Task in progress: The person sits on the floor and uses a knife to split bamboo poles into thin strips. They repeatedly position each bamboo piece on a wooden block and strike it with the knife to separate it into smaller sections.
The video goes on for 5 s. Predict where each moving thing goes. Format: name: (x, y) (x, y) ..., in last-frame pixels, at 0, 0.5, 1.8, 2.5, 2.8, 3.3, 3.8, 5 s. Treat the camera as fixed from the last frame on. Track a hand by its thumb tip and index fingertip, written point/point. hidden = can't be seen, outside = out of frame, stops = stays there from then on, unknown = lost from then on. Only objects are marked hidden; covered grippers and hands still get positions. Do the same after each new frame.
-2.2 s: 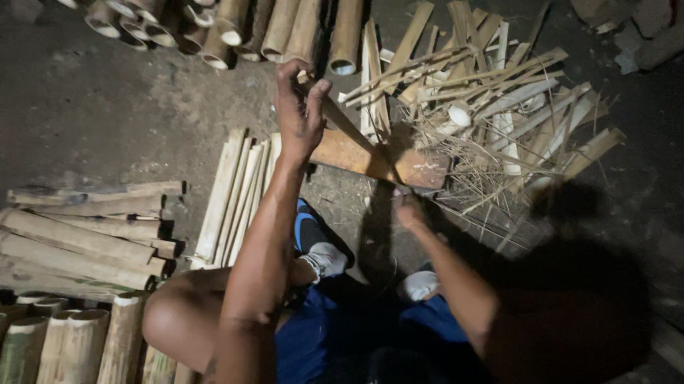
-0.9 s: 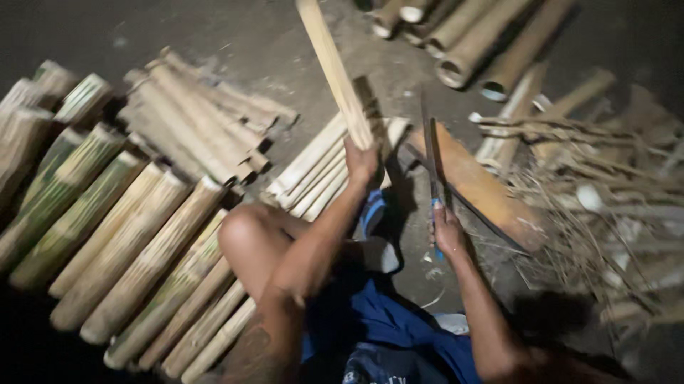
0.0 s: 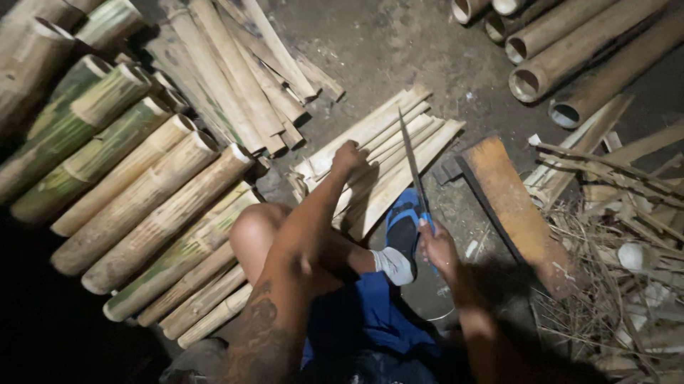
long knife with blue handle: (414, 171) (437, 179) outside outside outside outside (655, 236) (539, 229)
curved bamboo slat: (411, 171) (411, 171) outside outside outside outside (683, 286) outside
left hand: (368, 152)/(356, 146) (404, 194)/(399, 185) (635, 307)/outside (655, 319)/outside (652, 320)/outside outside outside outside
right hand: (422, 222)/(418, 232) (434, 230)/(435, 240) (662, 358)/outside outside (673, 358)/outside outside (661, 321)/(679, 312) (509, 276)/(513, 273)

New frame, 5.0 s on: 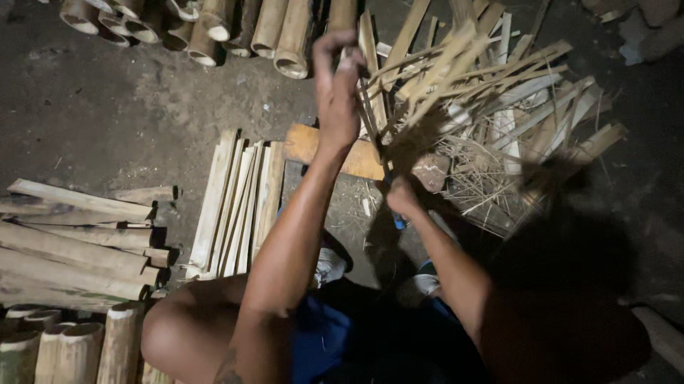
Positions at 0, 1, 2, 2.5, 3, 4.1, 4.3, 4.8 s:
long knife with blue handle: (377, 144) (369, 148) (381, 153) (474, 155) (419, 126) (385, 150) (365, 132) (386, 153)
curved bamboo slat: (361, 112) (337, 108) (356, 117) (369, 117) (402, 121) (384, 143) (363, 143) (355, 137)
left hand: (350, 66)/(355, 49) (310, 63)/(289, 25) (331, 42)/(319, 5) (359, 52)/(351, 35) (396, 74)/(390, 62) (377, 130)/(364, 121) (356, 133)/(345, 126) (335, 109)/(327, 107)
right hand: (390, 194)/(393, 189) (388, 188)/(389, 181) (388, 177)/(397, 169) (453, 197)/(464, 193) (419, 177)/(425, 169) (406, 215)/(406, 200) (395, 205)/(393, 206) (398, 189)/(401, 187)

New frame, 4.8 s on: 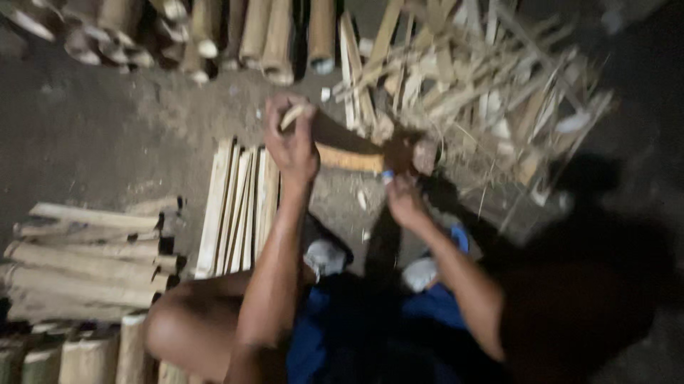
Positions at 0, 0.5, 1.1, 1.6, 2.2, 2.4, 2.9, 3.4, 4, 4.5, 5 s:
long knife with blue handle: (376, 144) (364, 140) (336, 128) (380, 161) (348, 133) (376, 157) (383, 164) (383, 156) (350, 136) (371, 145) (380, 149)
curved bamboo slat: (333, 130) (326, 124) (333, 127) (327, 125) (328, 114) (327, 119) (329, 124) (349, 157) (323, 123) (316, 129) (307, 125)
left hand: (310, 104)/(303, 102) (284, 91)/(280, 88) (308, 108)/(298, 90) (299, 100)/(288, 98) (291, 87)/(284, 93) (295, 88)/(288, 92) (289, 91)/(283, 92) (344, 147)/(352, 139) (275, 98)/(292, 88) (251, 93)/(278, 94) (250, 98)/(243, 74)
right hand: (390, 179)/(395, 177) (374, 176)/(382, 170) (364, 182)/(364, 184) (391, 186)/(395, 189) (362, 171)/(362, 171) (377, 174)/(386, 177) (387, 177)/(394, 184) (392, 189)/(394, 205) (374, 185)/(379, 188) (379, 173)/(385, 179) (389, 180)/(394, 189)

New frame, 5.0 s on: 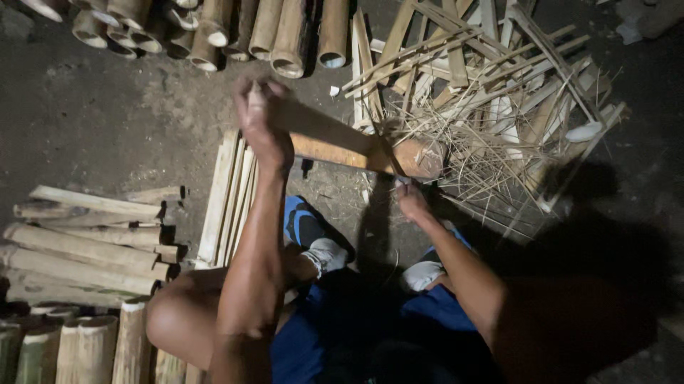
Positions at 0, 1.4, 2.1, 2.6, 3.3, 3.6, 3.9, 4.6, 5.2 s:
long knife with blue handle: (389, 153) (381, 153) (248, 190) (222, 199) (247, 169) (265, 157) (314, 116) (383, 107) (386, 107)
curved bamboo slat: (321, 126) (299, 111) (161, 206) (83, 213) stops
curved bamboo slat: hidden hidden hidden hidden (235, 191) (227, 150) (201, 106) (381, 148) (383, 152)
left hand: (268, 98)/(262, 74) (323, 112)/(308, 106) (214, 212)/(203, 226) (194, 219)/(177, 222) (231, 223)/(229, 223) (253, 198)/(233, 194) (252, 130)/(237, 113) (388, 169)/(381, 118) (390, 171)/(384, 123)
right hand: (397, 183)/(401, 192) (388, 180)/(390, 197) (288, 215)/(301, 224) (265, 226)/(277, 230) (283, 214)/(292, 216) (302, 210)/(309, 210) (345, 189)/(349, 187) (401, 198)/(413, 166) (401, 201)/(412, 167)

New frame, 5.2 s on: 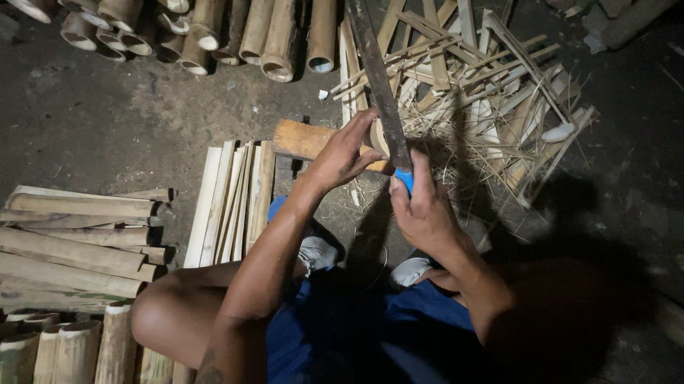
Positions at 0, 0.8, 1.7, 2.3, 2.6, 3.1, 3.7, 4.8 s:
long knife with blue handle: (382, 91) (379, 81) (361, 90) (374, 147) (389, 161) (381, 156) (368, 131) (378, 155)
curved bamboo slat: (378, 137) (386, 121) (383, 115) (404, 140) (397, 118) (381, 100) (342, 109) (350, 93)
left hand: (385, 156)/(379, 109) (384, 139)/(372, 87) outside/(316, 6) (350, 79)/(335, 73) (351, 76)/(361, 48) (378, 51)/(373, 21) (322, 75)/(290, 32) (358, 75)/(339, 40)
right hand: (396, 182)/(407, 150) (407, 164)/(418, 147) (407, 131)/(419, 112) (421, 183)/(423, 158) (396, 179)/(398, 163) (385, 185)/(389, 166) (387, 189)/(391, 179) (382, 168)/(386, 157)

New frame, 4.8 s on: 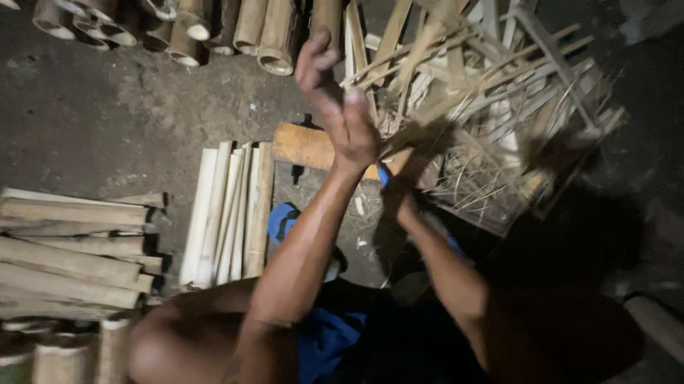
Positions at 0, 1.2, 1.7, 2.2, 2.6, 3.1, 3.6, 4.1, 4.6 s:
long knife with blue handle: (378, 162) (376, 153) (378, 158) (482, 124) (387, 138) (378, 152) (353, 150) (396, 171) (395, 168)
curved bamboo slat: (351, 112) (358, 119) (349, 115) (343, 121) (364, 135) (362, 139) (352, 139) (348, 146) (356, 146)
thin forked bamboo strip: hidden hidden hidden (584, 111) (602, 137) stops
left hand: (359, 94)/(338, 55) (337, 71)/(311, 30) (323, 62)/(302, 30) (323, 59)/(311, 50) (346, 101)/(332, 97) (344, 116)/(331, 111) (316, 108)/(308, 104) (308, 112)/(302, 108) (321, 111)/(313, 102)
right hand: (382, 175)/(387, 164) (387, 186)/(390, 182) (389, 204)/(393, 196) (469, 172)/(487, 147) (403, 196)/(407, 194) (395, 199)/(393, 193) (372, 197)/(378, 178) (401, 194)/(407, 201) (400, 189)/(406, 191)

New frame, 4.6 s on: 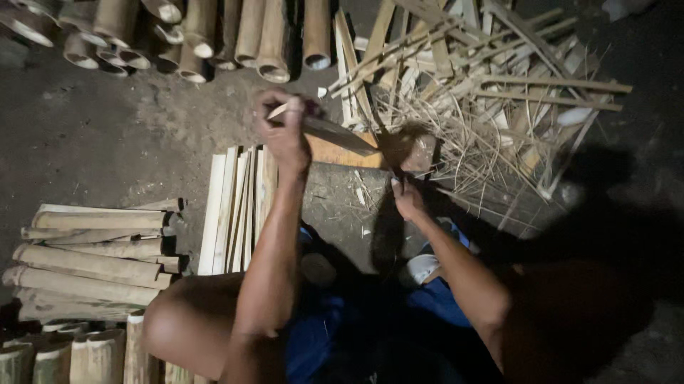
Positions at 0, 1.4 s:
long knife with blue handle: (387, 158) (379, 146)
curved bamboo slat: (331, 132) (309, 117)
left hand: (292, 102)/(286, 96) (273, 93)/(264, 94)

